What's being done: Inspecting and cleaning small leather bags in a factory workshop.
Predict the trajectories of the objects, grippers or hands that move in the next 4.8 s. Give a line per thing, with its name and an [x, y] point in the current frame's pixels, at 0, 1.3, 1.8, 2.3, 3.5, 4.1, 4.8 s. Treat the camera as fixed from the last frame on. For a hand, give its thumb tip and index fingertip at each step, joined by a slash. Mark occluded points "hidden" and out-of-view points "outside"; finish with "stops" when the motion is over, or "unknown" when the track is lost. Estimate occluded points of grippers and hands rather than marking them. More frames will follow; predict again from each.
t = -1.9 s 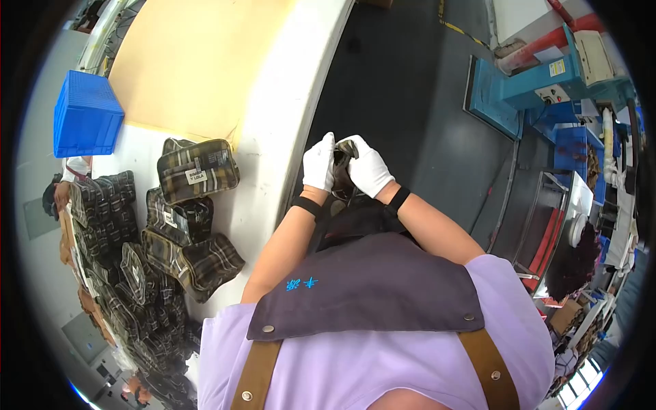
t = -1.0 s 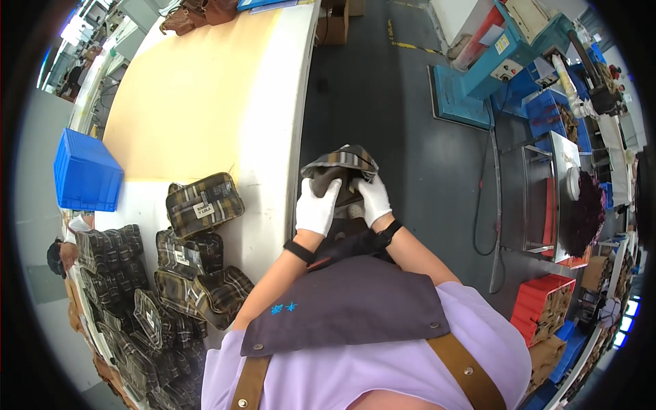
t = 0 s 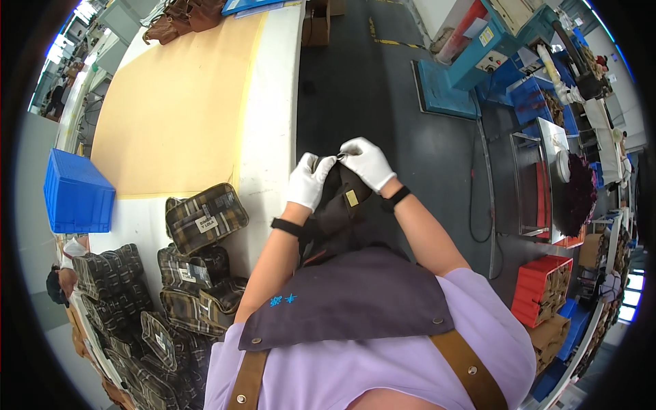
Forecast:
brown zippered pouch with plaid lining: [340, 197] [336, 193] [342, 178] [339, 189] [333, 187] stops
left hand: [333, 161]/[331, 170] [325, 162]/[311, 167] [323, 193]/[321, 175] [326, 203]/[323, 192] [341, 193]/[323, 182] [339, 200]/[332, 183] [343, 198]/[335, 194]
right hand: [343, 157]/[341, 150] [345, 173]/[341, 159] [325, 140]/[325, 139] [321, 155]/[317, 154] [318, 155]/[324, 144] [321, 145]/[317, 146] [308, 157]/[302, 160]

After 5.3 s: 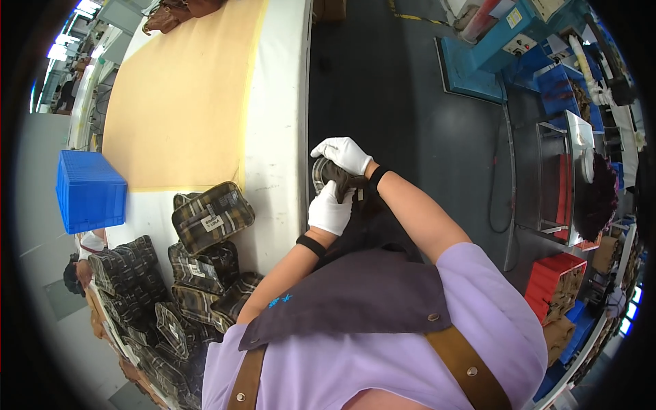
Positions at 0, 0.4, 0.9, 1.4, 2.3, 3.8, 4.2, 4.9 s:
brown zippered pouch with plaid lining: [337, 179] [344, 185] [353, 185] [351, 184] [355, 199] [352, 195] [341, 196] [353, 179]
inside-out plaid pouch with white label: [213, 217] [213, 217] [186, 201] stops
left hand: [351, 191]/[344, 186] [347, 213]/[334, 208] [224, 201]/[207, 189] [266, 222]/[265, 200] [346, 187]/[328, 171] [304, 191]/[317, 179] [326, 202]/[310, 196] [336, 182]/[327, 182]
right hand: [322, 148]/[314, 153] [328, 152]/[321, 158] [338, 143]/[333, 149] [329, 149]/[324, 151] [324, 153]/[327, 148] [344, 154]/[337, 168] [337, 166]/[345, 170] [337, 148]/[340, 155]

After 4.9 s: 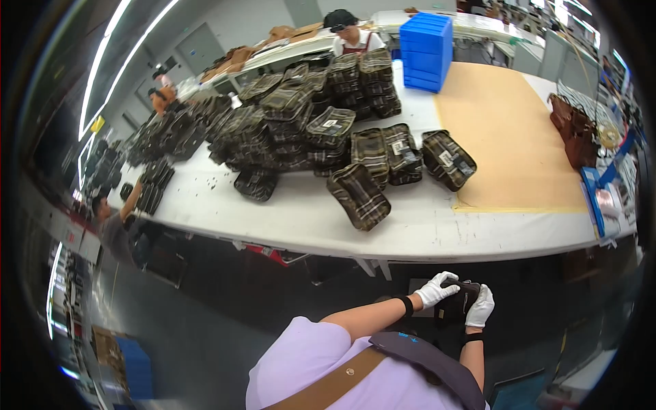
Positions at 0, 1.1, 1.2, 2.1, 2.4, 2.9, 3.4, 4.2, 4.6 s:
brown zippered pouch with plaid lining: [458, 300] [453, 290] [459, 290] [450, 294] [473, 293] [466, 290] [462, 292] [449, 290] [449, 289]
left hand: [458, 287]/[456, 279] [452, 282]/[444, 266] [454, 305]/[457, 276] [443, 318]/[452, 283] [463, 311]/[470, 282] [466, 306]/[467, 277] [458, 294]/[463, 269] [441, 290]/[445, 281] [441, 287]/[440, 263]
right hand: [484, 286]/[477, 289] [479, 275]/[473, 278] [479, 275]/[473, 278] [464, 276]/[463, 278] [487, 282]/[483, 278] [475, 296]/[475, 293] [474, 304]/[469, 296] [480, 277]/[480, 272] [482, 281]/[481, 275]

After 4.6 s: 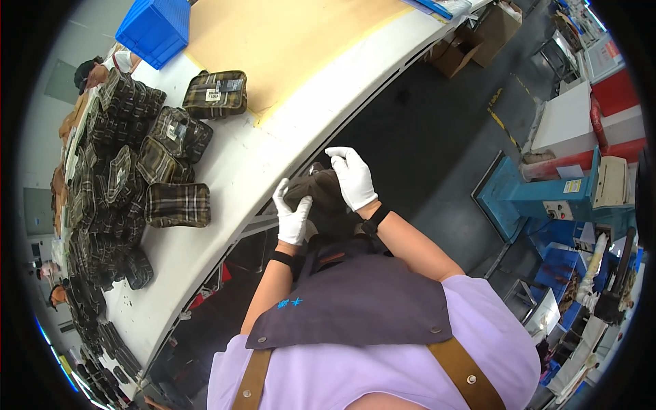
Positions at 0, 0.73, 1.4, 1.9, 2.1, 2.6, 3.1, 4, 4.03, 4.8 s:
brown zippered pouch with plaid lining: [318, 193] [340, 188] [348, 192] [367, 199] [370, 195] [381, 180] [366, 186] [338, 199] [338, 199] [329, 197]
square metal stool: hidden hidden hidden hidden hidden [256, 285] [283, 288] hidden hidden hidden
left hand: [310, 198]/[290, 179] [339, 189]/[326, 169] [323, 166]/[326, 168] [256, 266]/[250, 262] [245, 261]/[244, 262] [265, 295]/[267, 289] [310, 288]/[316, 289] [293, 249]/[292, 245] [294, 243]/[292, 239] [290, 206]/[290, 202]
right hand: [339, 159]/[334, 154] [350, 161]/[347, 165] [352, 158]/[344, 160] [364, 161]/[362, 172] [360, 163]/[363, 172] [370, 147]/[361, 160] [353, 157]/[350, 172] [338, 163]/[331, 173] [336, 162]/[329, 173] [333, 154]/[324, 161]

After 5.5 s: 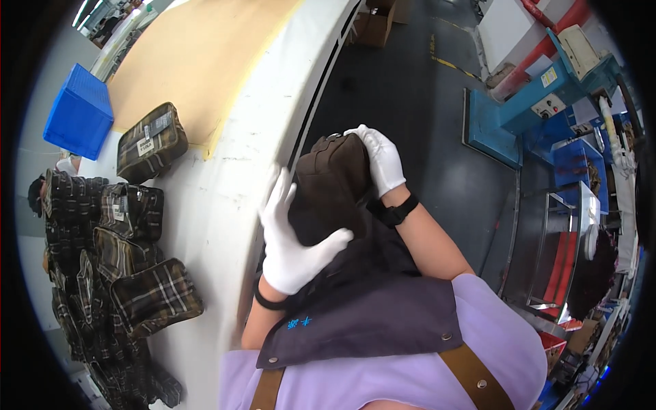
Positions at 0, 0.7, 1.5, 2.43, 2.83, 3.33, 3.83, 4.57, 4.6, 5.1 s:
brown zippered pouch with plaid lining: [330, 188] [319, 192] [344, 169] [327, 185] [322, 180] [329, 185] [335, 153] [323, 156] [324, 155] [340, 177]
left hand: [339, 231]/[288, 178] [307, 204]/[284, 175] [309, 165]/[299, 152] [325, 191]/[313, 169] [319, 190]/[312, 173] [366, 230]/[314, 203] [364, 164]/[318, 156] [353, 156]/[318, 157] [354, 157]/[318, 157] [312, 135]/[320, 129]
right hand: [361, 131]/[346, 136] [339, 130]/[330, 127] [361, 190]/[353, 179] [329, 131]/[323, 146] [320, 136]/[321, 154] [329, 123]/[320, 135] [345, 124]/[330, 131] [322, 135]/[319, 144] [322, 134]/[320, 145] [350, 123]/[340, 132]

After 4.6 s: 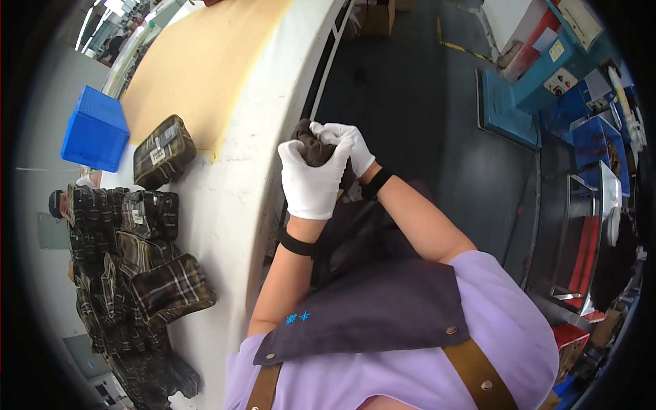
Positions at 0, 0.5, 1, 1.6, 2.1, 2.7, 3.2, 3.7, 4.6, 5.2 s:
brown zippered pouch with plaid lining: [318, 149] [333, 168] [314, 171] [332, 185] [332, 176] [317, 192] [326, 188] [315, 246] [334, 260] [275, 225]
left hand: [346, 148]/[311, 151] [299, 131]/[310, 125] [276, 143]/[280, 140] [295, 149]/[304, 139] [293, 143]/[306, 137] [278, 177]/[297, 164] [326, 210]/[277, 186] [313, 275]/[264, 216] [248, 295]/[253, 241] [208, 257]/[229, 195]
right hand: [317, 128]/[315, 139] [339, 115]/[332, 126] [316, 115]/[311, 115] [326, 123]/[319, 127] [357, 123]/[344, 131] [336, 135]/[327, 136] [362, 172]/[347, 181] [302, 272]/[278, 254] [293, 303]/[276, 285] [268, 251]/[239, 211]

